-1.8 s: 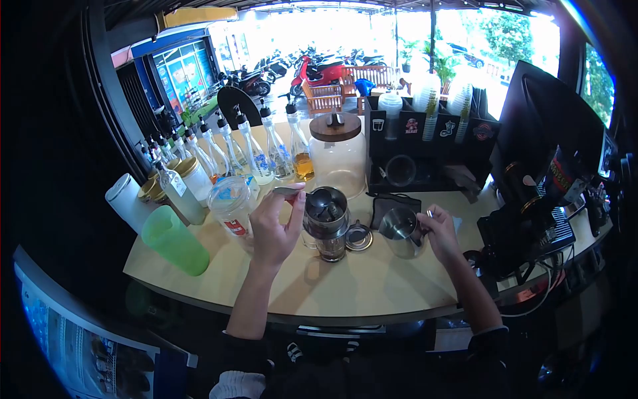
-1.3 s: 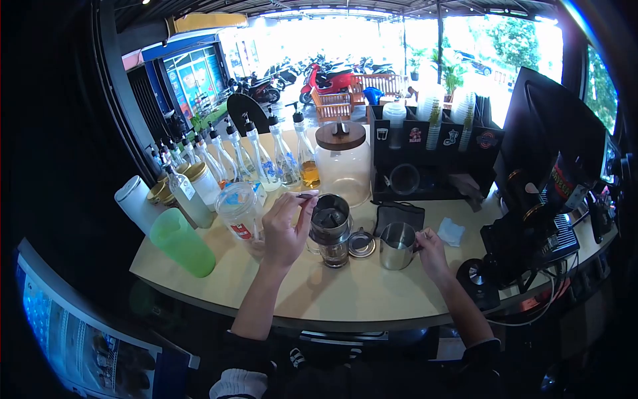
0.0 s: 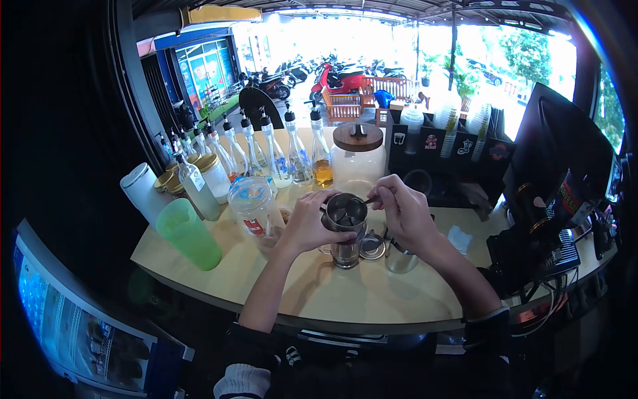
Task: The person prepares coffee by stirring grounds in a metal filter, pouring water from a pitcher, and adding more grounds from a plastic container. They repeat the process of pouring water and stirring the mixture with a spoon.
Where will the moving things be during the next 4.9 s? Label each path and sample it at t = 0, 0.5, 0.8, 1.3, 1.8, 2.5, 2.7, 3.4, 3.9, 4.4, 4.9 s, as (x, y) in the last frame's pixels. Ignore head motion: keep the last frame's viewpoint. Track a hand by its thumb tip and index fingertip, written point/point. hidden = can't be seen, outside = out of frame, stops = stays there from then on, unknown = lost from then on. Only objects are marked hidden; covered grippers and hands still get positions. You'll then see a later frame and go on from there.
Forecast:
metal spoon: (367, 202) (352, 212) (350, 215) (348, 221) (348, 225) (353, 229) (352, 228) stops
right hand: (377, 190)/(378, 188) (353, 207)/(364, 200) (352, 224)/(359, 210) (356, 246)/(355, 236) (360, 246)/(361, 237) (370, 249)/(365, 238) (370, 250)/(365, 241) (361, 252)/(355, 240) (360, 249)/(355, 236) (360, 252)/(353, 242) (361, 252)/(354, 243)

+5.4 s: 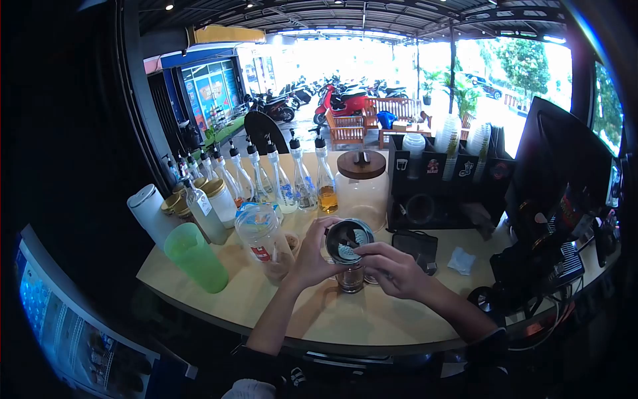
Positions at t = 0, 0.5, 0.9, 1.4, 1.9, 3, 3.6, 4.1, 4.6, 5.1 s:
metal spoon: (356, 247) (360, 249) (361, 245) (356, 248) (364, 248) (373, 247) (376, 234) (398, 234) (380, 286) (380, 292)
left hand: (354, 262)/(339, 218) (353, 262)/(342, 216) (351, 260)/(345, 217) (351, 259)/(343, 215) (351, 265)/(347, 221) (349, 263)/(354, 224) (349, 263)/(350, 221) (350, 254)/(336, 213) (355, 251)/(334, 216) (359, 254)/(340, 219)
right hand: (366, 271)/(363, 264) (370, 264)/(368, 259) (374, 259)/(369, 253) (368, 273)/(361, 263) (378, 255)/(373, 252) (388, 239)/(373, 241) (386, 224)/(376, 230) (431, 242)/(422, 239) (384, 306)/(376, 293) (387, 311)/(379, 303)

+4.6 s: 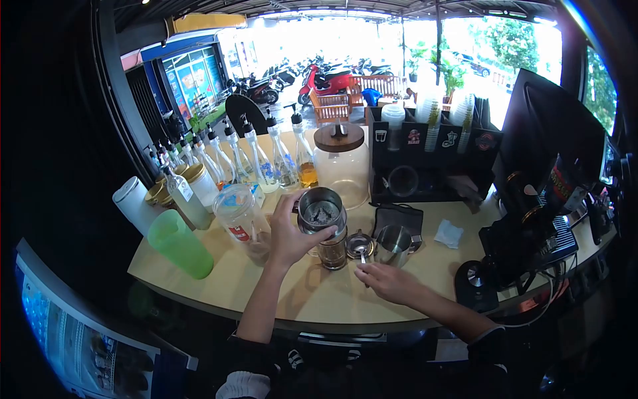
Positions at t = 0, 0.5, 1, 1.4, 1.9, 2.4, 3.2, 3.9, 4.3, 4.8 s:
steel pitcher: (393, 245) (393, 245) (393, 245) (395, 250) (362, 198) (332, 184) (330, 182) (338, 182) (341, 180) (331, 180)
left hand: (333, 225)/(308, 190) (337, 229)/(315, 193) (338, 230)/(317, 193) (334, 232)/(312, 195) (330, 236)/(309, 195) (332, 237)/(311, 197) (334, 236)/(314, 197) (336, 235)/(314, 197) stops
right hand: (368, 282)/(358, 269) (373, 288)/(363, 279) (419, 238)/(418, 235) (414, 239)/(414, 244) (401, 180)/(406, 186) (363, 160)/(374, 161) (352, 163)/(365, 163) (360, 164)/(374, 164) (359, 164)/(375, 162) (344, 164)/(361, 162)

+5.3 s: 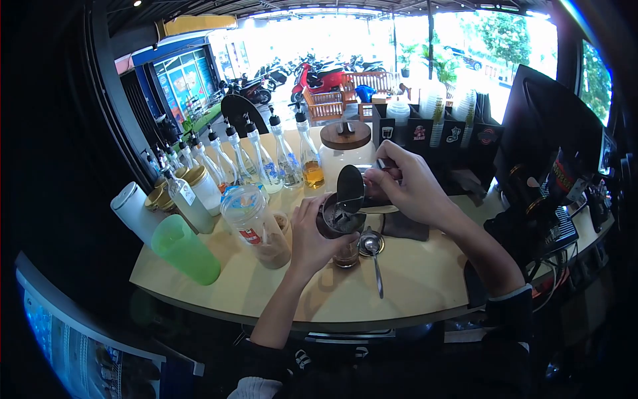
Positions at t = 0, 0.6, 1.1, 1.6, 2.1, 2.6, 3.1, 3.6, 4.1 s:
steel pitcher: (362, 188) (378, 187) (375, 193) (387, 190) (413, 232) (408, 246) (405, 236) stops
left hand: (353, 232)/(330, 193) (347, 226)/(327, 189) (347, 229)/(335, 189) (351, 229)/(329, 189) (347, 220)/(321, 186) (350, 221)/(320, 189) (350, 223)/(323, 191) (356, 234)/(325, 192) (282, 242)/(254, 207)
right hand: (369, 170)/(384, 167) (387, 169)/(403, 170) (381, 177)/(396, 177) (397, 171)/(409, 175) (434, 211)/(436, 218) (428, 231)/(430, 239) (425, 229)/(426, 234) (426, 230)/(426, 231) (442, 216)/(450, 206)

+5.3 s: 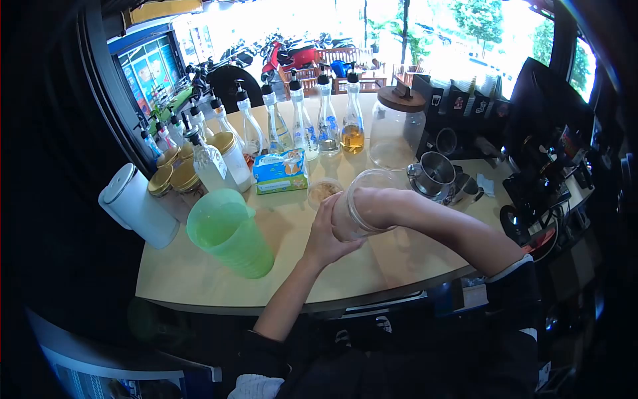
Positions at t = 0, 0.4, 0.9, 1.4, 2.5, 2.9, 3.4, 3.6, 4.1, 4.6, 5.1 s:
clear plastic container with red label: (363, 207) (365, 209) (365, 210) hidden (363, 204) (357, 192) (362, 178) (356, 170) stops
white plastic spoon: hidden hidden hidden hidden (368, 204) (376, 182) (429, 140) (451, 143) (454, 156) (457, 155) (454, 171)
right hand: (359, 223)/(349, 218) (369, 219)/(367, 214) (371, 220)/(368, 212) (375, 216)/(371, 214) (393, 190)/(374, 196) (410, 171)/(392, 174) (460, 141)/(448, 141) (477, 145)/(467, 141) (476, 165)/(471, 157) (479, 167)/(474, 160) (477, 184)/(472, 174)

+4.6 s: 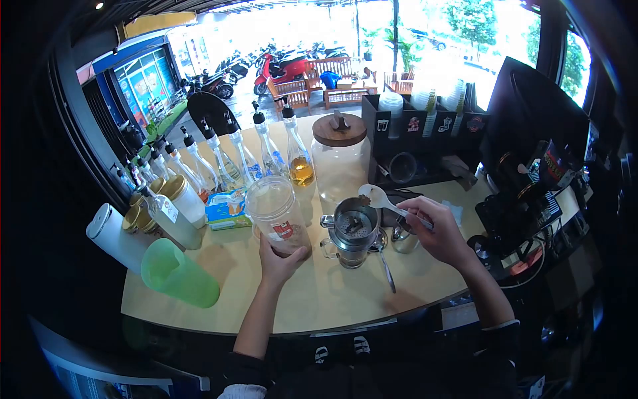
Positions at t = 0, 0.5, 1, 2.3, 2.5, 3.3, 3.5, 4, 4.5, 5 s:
steel pitcher: (404, 235) (404, 235) (404, 235) (404, 235) (404, 235) (413, 230) (412, 232) (419, 220) (401, 191) (391, 191)
white plastic spoon: (383, 200) (377, 219) (374, 220) (269, 197) stops
left hand: (306, 246)/(280, 222) (305, 246)/(278, 224) (305, 247)/(276, 223) (339, 251)/(313, 221) (343, 241)/(314, 203) (349, 250)/(332, 217) (348, 247)/(327, 211) (358, 244)/(332, 200) (365, 238)/(339, 193) (366, 239)/(341, 206)
right hand: (407, 215)/(401, 206) (403, 236)/(394, 226) (404, 240)/(393, 227) (427, 204)/(427, 197) (431, 218)/(428, 216) (431, 222)/(430, 231) (431, 223)/(430, 232) (439, 200)/(438, 211) (407, 164)/(418, 170) (390, 165)/(408, 168)

